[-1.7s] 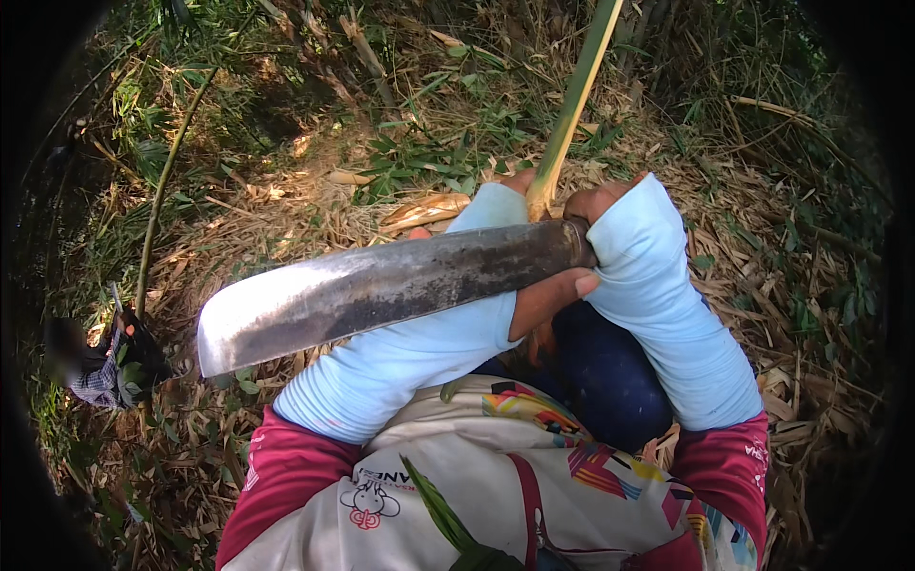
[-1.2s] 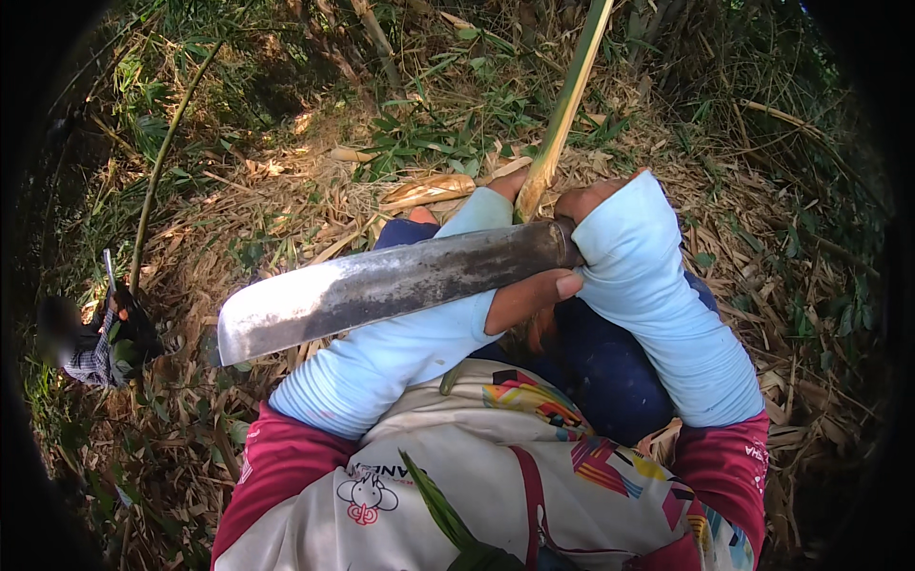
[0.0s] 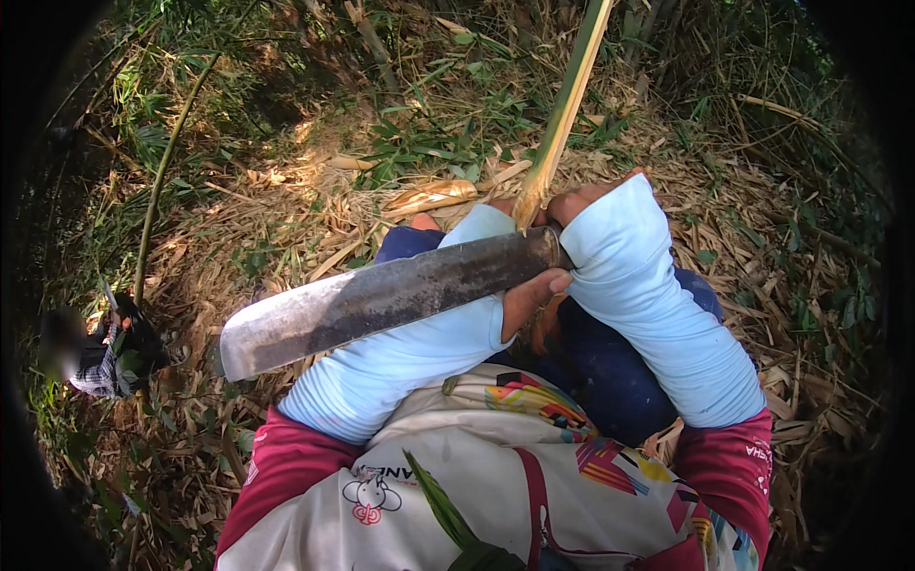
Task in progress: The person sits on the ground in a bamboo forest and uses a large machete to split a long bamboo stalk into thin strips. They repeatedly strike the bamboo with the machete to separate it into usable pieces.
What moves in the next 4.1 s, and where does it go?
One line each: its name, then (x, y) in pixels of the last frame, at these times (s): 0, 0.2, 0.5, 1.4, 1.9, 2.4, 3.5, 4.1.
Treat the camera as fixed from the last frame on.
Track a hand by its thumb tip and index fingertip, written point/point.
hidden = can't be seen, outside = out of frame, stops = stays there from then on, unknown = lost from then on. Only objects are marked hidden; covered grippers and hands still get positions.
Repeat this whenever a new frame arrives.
large steel machete: (417, 287) (415, 282) (403, 251) (364, 199) (393, 255) (498, 195) (560, 246) (570, 244)
split bamboo strip: (543, 164) (538, 164) (517, 156) (475, 149) (497, 154) (619, 148) (664, 206) (637, 201)
left hand: (559, 284)/(536, 231) (555, 277)/(524, 232) (544, 258)/(506, 226) (517, 231)/(495, 216) (528, 262)/(509, 200) (600, 222)/(602, 201) (614, 238)/(608, 242) (590, 258)/(591, 261)
right hand: (561, 245)/(542, 207) (554, 246)/(548, 213) (541, 234)/(543, 202) (501, 232)/(512, 222) (527, 220)/(528, 206) (626, 203)/(620, 177) (635, 246)/(645, 234) (644, 255)/(653, 247)

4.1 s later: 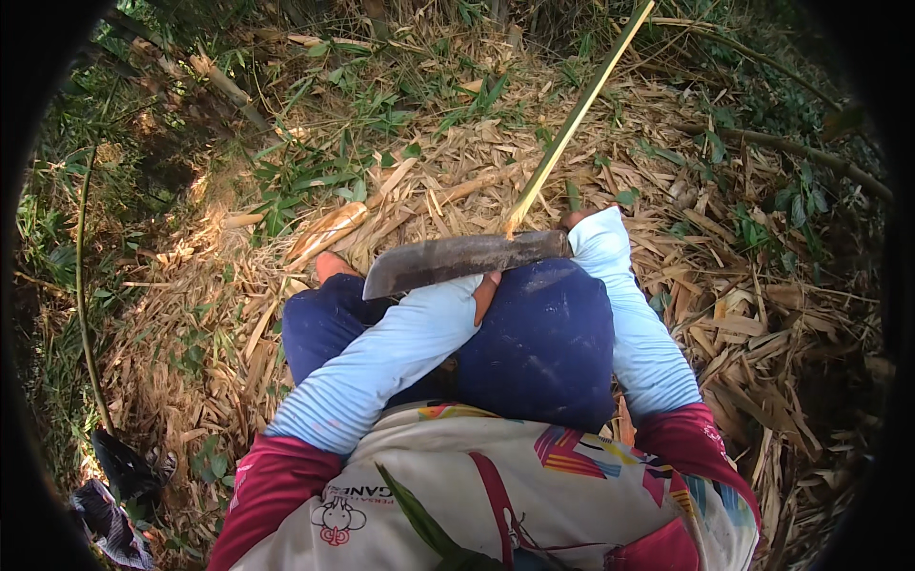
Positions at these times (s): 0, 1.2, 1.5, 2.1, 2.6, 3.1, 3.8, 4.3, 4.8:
large steel machete: (472, 257) (447, 230) (444, 241) (445, 246) (438, 239) (441, 244) (434, 240) (468, 216) (501, 193)
split bamboo strip: (532, 193) (514, 181) (519, 186) (488, 186) (517, 195) (509, 199) (500, 191) (505, 212) (459, 278)
left hand: (494, 279)/(497, 275) (480, 256)/(474, 253) (470, 280)/(466, 278) (460, 276)/(461, 264) (469, 273)/(468, 257) (467, 276)/(465, 260) (455, 271)/(448, 263) (444, 317)/(436, 312) (381, 393)/(379, 384)
right hand: (557, 243)/(565, 229) (546, 239)/(549, 214) (540, 245)/(539, 219) (554, 233)/(552, 222) (535, 247)/(536, 221) (548, 240)/(544, 226) (535, 243)/(536, 220) (549, 246)/(559, 221) (559, 253)/(572, 233)

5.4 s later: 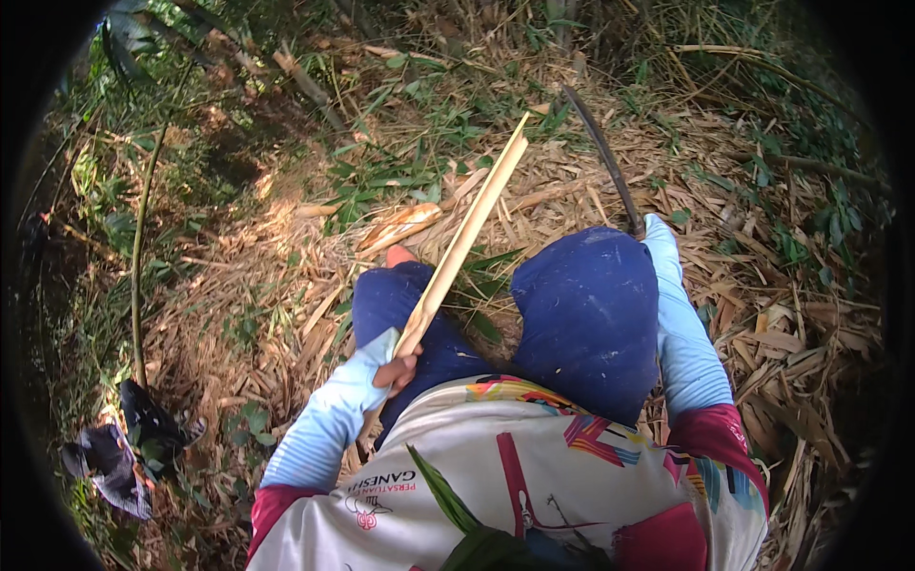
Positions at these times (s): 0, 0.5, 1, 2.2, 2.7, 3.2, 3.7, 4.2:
large steel machete: (606, 157) (511, 211) (502, 222) (508, 213) (512, 217) (512, 215) (537, 203) (549, 199)
split bamboo strip: (448, 271) (539, 199) (567, 198) (564, 192) (574, 202) (561, 210) (523, 259) (480, 281)
left hand: (415, 359)/(417, 352) (513, 246)/(520, 253) (553, 254)/(553, 266) (540, 253)/(530, 255) (538, 254)/(527, 256) (518, 275)/(506, 278) (464, 334)/(447, 341) (415, 373)/(402, 378)
right hand: (621, 240)/(632, 230) (591, 244)/(596, 228) (589, 243)/(587, 225) (595, 247)/(598, 232) (600, 244)/(603, 234) (600, 245)/(608, 236) (616, 249)/(628, 238) (620, 249)/(630, 242)

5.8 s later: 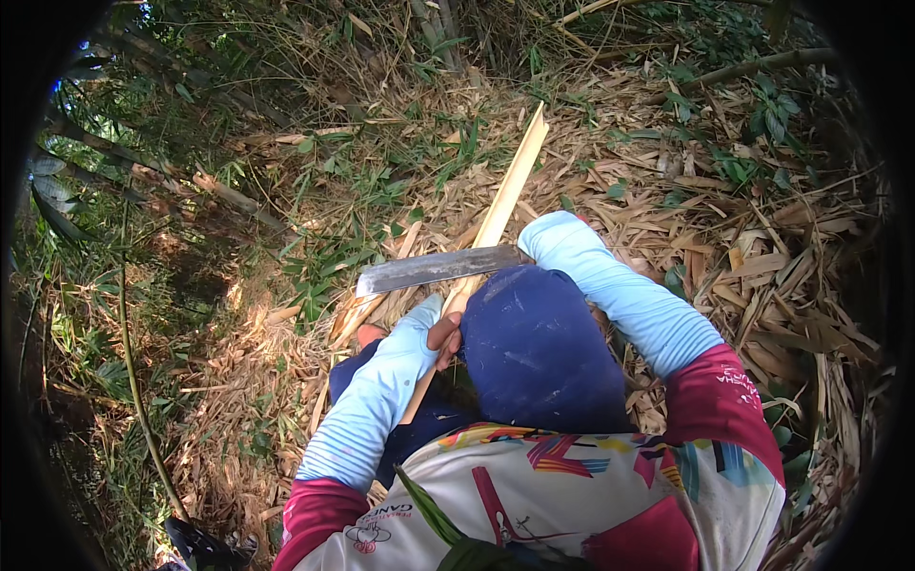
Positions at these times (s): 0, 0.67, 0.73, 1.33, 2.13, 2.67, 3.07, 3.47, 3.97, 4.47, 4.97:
large steel machete: (448, 266) (476, 238) (475, 236) (542, 192) (475, 233) (498, 220) (547, 182) (550, 178) (550, 176) (514, 188) (451, 267)
split bamboo strip: (480, 253) (454, 329) (451, 333) (402, 366) (452, 336) (434, 366) (412, 364) (409, 369) (410, 373) (431, 324) (477, 240)
left hand: (465, 321)/(467, 321) (419, 411)/(417, 404) (415, 421)/(412, 415) (384, 475)/(387, 471) (405, 413)/(404, 404) (383, 453)/(380, 452) (383, 461)/(387, 462) (386, 460)/(395, 460) (390, 461)/(399, 460) (424, 389)/(416, 353) (463, 305)/(458, 262)
right hand: (532, 272)/(536, 253) (557, 277)/(567, 255) (557, 273)/(568, 253) (581, 255)/(589, 248) (551, 271)/(556, 251) (566, 259)/(572, 243) (579, 254)/(593, 237) (581, 253)/(595, 234) (583, 248)/(594, 238) (562, 256)/(570, 242) (535, 271)/(534, 253)

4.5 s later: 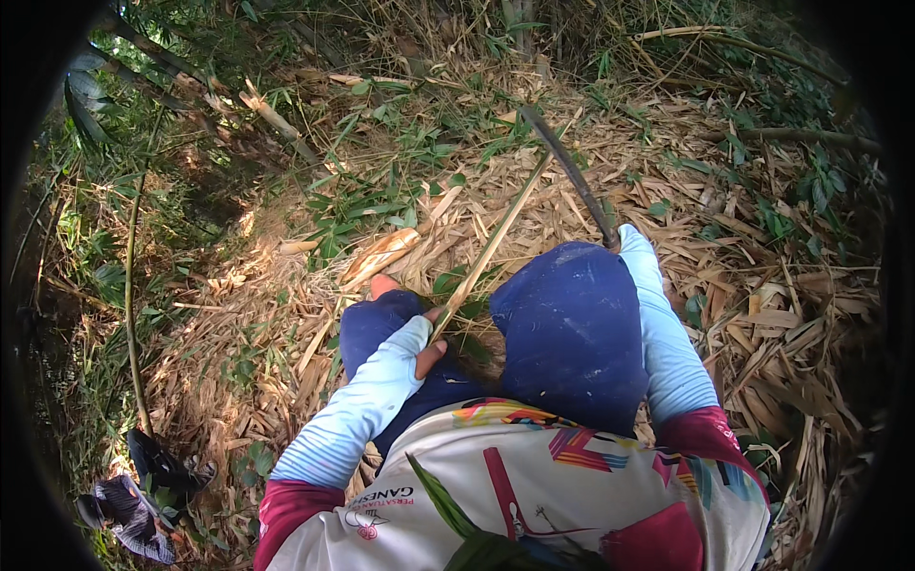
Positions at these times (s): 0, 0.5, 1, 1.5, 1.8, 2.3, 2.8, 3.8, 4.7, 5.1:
large steel machete: (575, 176) (496, 234) (494, 237) (507, 226) (509, 225) (531, 209) (619, 178) (301, 363) (315, 382) (310, 361)
split bamboo strip: (469, 283) (536, 212) (548, 216) (551, 221) (530, 241) (485, 293) (400, 318) (303, 275) (376, 245) (370, 249)
left hand: (447, 346)/(444, 308) (507, 271)/(511, 228) (512, 280)/(518, 237) (496, 302)/(496, 261) (474, 319)/(479, 275) (425, 400)/(427, 356) (372, 414)/(379, 376) (340, 401)/(348, 352) (414, 400)/(376, 330) (410, 393)/(361, 325)
right hand: (604, 252)/(613, 242) (577, 259)/(579, 243) (582, 258)/(582, 241) (591, 265)/(601, 248) (586, 258)/(598, 245) (590, 265)/(602, 249) (618, 246)/(625, 246) (412, 280)/(399, 260) (433, 267)/(428, 251) (444, 274)/(435, 255)

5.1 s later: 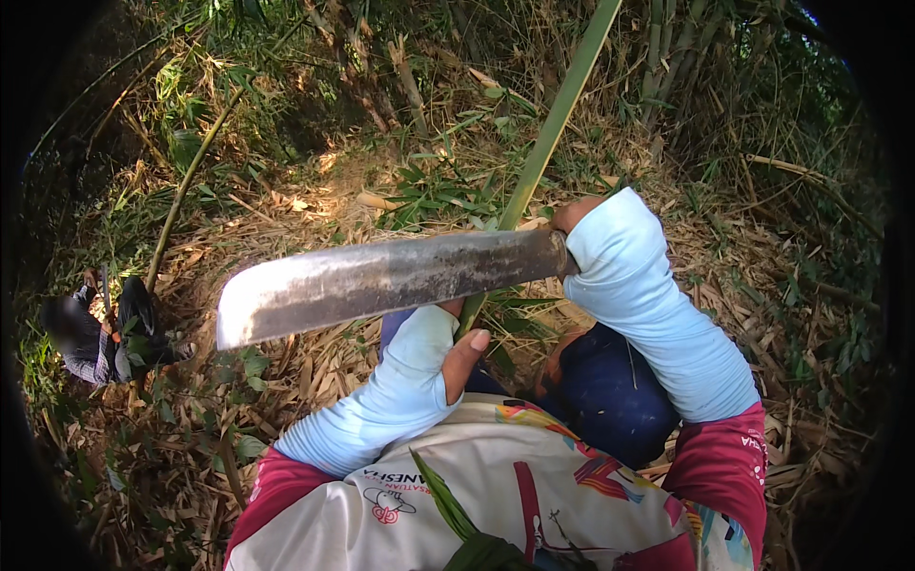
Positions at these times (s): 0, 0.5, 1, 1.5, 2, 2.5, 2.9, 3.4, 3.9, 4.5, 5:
large steel machete: (412, 274) (408, 288) (408, 281) (415, 274) (423, 244) (422, 240) (418, 281) (418, 273) (421, 271) (436, 243) (447, 223)
split bamboo strip: (515, 211) (512, 213) (508, 210) (508, 204) (499, 198) (501, 192) (510, 200) (508, 200) (515, 202) (528, 196) (547, 190)
left hand: (490, 337)/(468, 268) (481, 330)/(467, 277) (473, 324)/(462, 272) (449, 318)/(462, 266) (467, 316)/(458, 264) (470, 313)/(458, 258) (469, 321)/(457, 262) (470, 319)/(458, 253) (477, 323)/(465, 255) (471, 334)/(467, 259) (468, 348)/(466, 280)
right hand: (557, 259)/(562, 240) (555, 260)/(561, 246) (551, 260)/(555, 245) (551, 258)/(555, 245) (555, 248)/(560, 234) (555, 249)/(559, 235) (552, 244)/(555, 231) (557, 251)/(560, 233) (563, 239)/(566, 223) (581, 230)/(586, 216) (591, 229)/(596, 214)

